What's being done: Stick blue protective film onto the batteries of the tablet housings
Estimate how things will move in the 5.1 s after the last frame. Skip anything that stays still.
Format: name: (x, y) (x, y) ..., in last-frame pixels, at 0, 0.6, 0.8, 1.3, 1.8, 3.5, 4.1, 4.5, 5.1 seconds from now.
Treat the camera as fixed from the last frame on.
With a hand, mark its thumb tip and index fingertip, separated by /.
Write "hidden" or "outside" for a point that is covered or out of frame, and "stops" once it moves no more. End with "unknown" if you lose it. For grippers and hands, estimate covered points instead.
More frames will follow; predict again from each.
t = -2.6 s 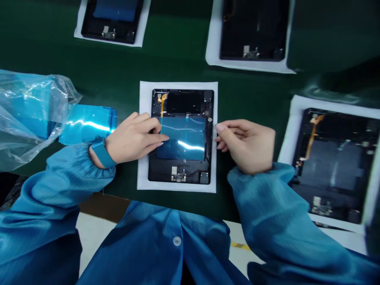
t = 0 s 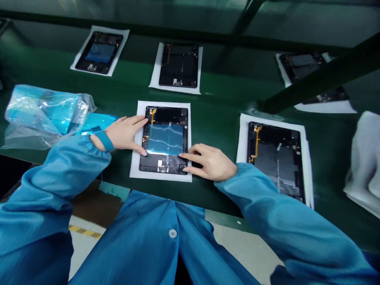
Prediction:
black tablet housing on white foam sheet: (164, 139) (166, 139) (173, 118) (240, 34) (165, 73) stops
black tablet housing on white foam sheet: (179, 65) (179, 65) (179, 65) (179, 65) (161, 39) (175, 143) stops
blue protective film: (166, 139) (168, 137) (177, 119) (241, 35) (165, 75) stops
blue protective film: hidden hidden hidden hidden hidden (126, 152) (78, 112) (87, 145) (147, 162)
pale blue backing sheet: hidden hidden hidden hidden hidden (128, 158) (82, 225) (101, 200) hidden
left hand: (148, 149)/(148, 119) (166, 101)/(165, 103) (169, 74)/(165, 78) (145, 70)/(135, 68) (133, 59)/(127, 60) (126, 153)/(120, 159) (64, 120)/(63, 127) (79, 148)/(75, 155) (146, 173)/(151, 164)
right hand: (185, 168)/(181, 154) (187, 149)/(187, 134) (188, 138)/(187, 143) (240, 68)/(236, 76) (200, 86)/(198, 86) (126, 162)/(131, 162) (100, 215)/(106, 217) (94, 218)/(97, 215) (160, 177)/(157, 183)

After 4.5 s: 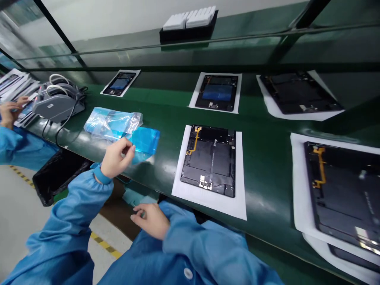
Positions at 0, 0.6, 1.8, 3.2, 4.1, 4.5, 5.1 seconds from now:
blue protective film: (140, 146) (192, 165) (220, 159) (220, 159) (216, 156) (214, 151) (214, 154)
left hand: (134, 148)/(130, 153) (189, 176)/(195, 168) (191, 163)/(189, 165) (191, 163)/(188, 165) (190, 163)/(188, 163) (200, 153)/(203, 155) (206, 153)/(220, 150)
right hand: (131, 214)/(133, 213) (203, 182)/(198, 189) (232, 160)/(237, 161) (232, 161)/(236, 162) (228, 158)/(233, 159) (247, 146)/(251, 153) (237, 148)/(240, 154)

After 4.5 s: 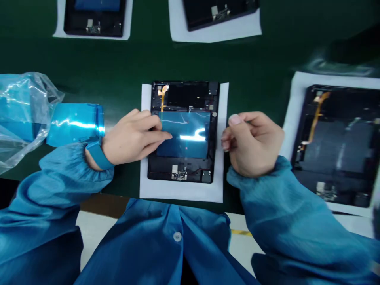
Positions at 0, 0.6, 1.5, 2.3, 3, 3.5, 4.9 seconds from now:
black tablet housing on white foam sheet: (183, 131) (183, 131) (183, 131) (183, 131) (183, 131) (183, 131) (182, 148)
blue protective film: (183, 135) (183, 138) (183, 138) (183, 138) (183, 138) (183, 138) (184, 146)
left hand: (164, 139)/(170, 137) (173, 134)/(192, 124) (163, 121)/(179, 114) (154, 117)/(169, 97) (155, 165)/(152, 115) (155, 165)/(152, 114) (174, 87)/(170, 90)
right hand: (230, 116)/(233, 123) (215, 124)/(218, 128) (209, 127)/(213, 129) (202, 132)/(199, 130) (165, 172)/(163, 141) (168, 189)/(165, 152) (219, 147)/(218, 129)

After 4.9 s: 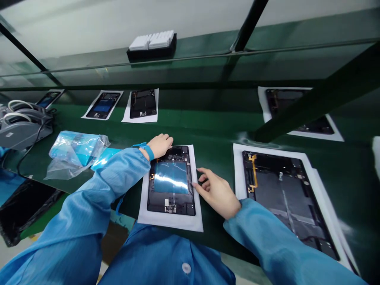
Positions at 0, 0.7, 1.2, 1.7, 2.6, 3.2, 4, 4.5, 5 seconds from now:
black tablet housing on white foam sheet: (171, 180) (182, 114) (192, 106) (182, 108) stops
black tablet housing on white foam sheet: (143, 103) (143, 103) (132, 101) (146, 122) (178, 169) stops
blue protective film: (171, 177) (181, 115) (192, 106) (182, 108) stops
blue protective film: hidden hidden hidden hidden (114, 159) (113, 161) (136, 176) (102, 135) (109, 163)
pale blue backing sheet: hidden hidden hidden hidden hidden hidden (136, 181) (110, 214) hidden
left hand: (171, 145)/(169, 146) (131, 102)/(127, 105) (125, 108)/(120, 108) unknown
right hand: (195, 182)/(196, 172) (196, 126)/(199, 135) (205, 114)/(207, 112) (161, 133)/(154, 143) (190, 176)/(197, 184) (171, 183)/(172, 185) (132, 187)/(138, 176) (130, 219)/(138, 218) unknown

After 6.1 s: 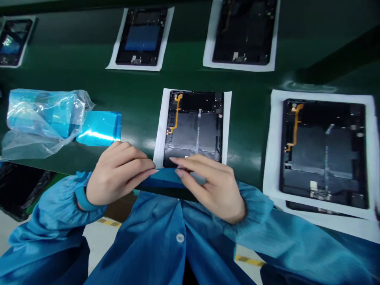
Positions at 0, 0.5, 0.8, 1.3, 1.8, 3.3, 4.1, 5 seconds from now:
blue protective film: (163, 177) (199, 127) (196, 134) (197, 134) (198, 133) (193, 132) (195, 126) (191, 134)
left hand: (153, 169)/(154, 166) (166, 160)/(166, 151) (163, 167)/(161, 157) (165, 163)/(163, 155) (165, 163)/(163, 155) (164, 164)/(163, 154) (175, 128)/(184, 129) (170, 144)/(172, 108)
right hand: (180, 170)/(169, 165) (216, 126)/(220, 129) (211, 133)/(215, 135) (211, 135)/(214, 135) (210, 135)/(214, 134) (208, 132)/(212, 135) (223, 121)/(222, 124) (179, 131)/(178, 118)

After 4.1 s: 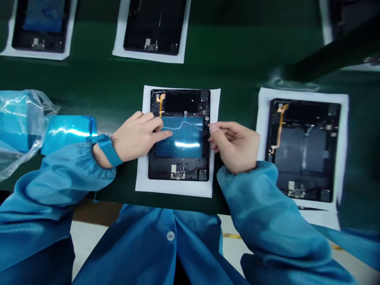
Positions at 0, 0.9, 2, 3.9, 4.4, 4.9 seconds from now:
black tablet housing on white foam sheet: (179, 135) (179, 135) (179, 135) (164, 22) (162, 7) (143, 6)
black tablet housing on white foam sheet: (154, 22) (154, 22) (154, 22) (154, 22) outside (11, 50)
blue protective film: (179, 137) (175, 146) (175, 146) (164, 17) (162, 4) (144, 9)
left hand: (159, 134)/(169, 133) (154, 152)/(154, 111) (155, 156)/(158, 116) outside (38, 20)/(29, 21) (24, 96)/(22, 107)
right hand: (210, 126)/(209, 127) (163, 138)/(162, 121) (184, 152)/(185, 126) (193, 40)/(197, 63) (184, 29)/(185, 19) (118, 68)/(105, 98)

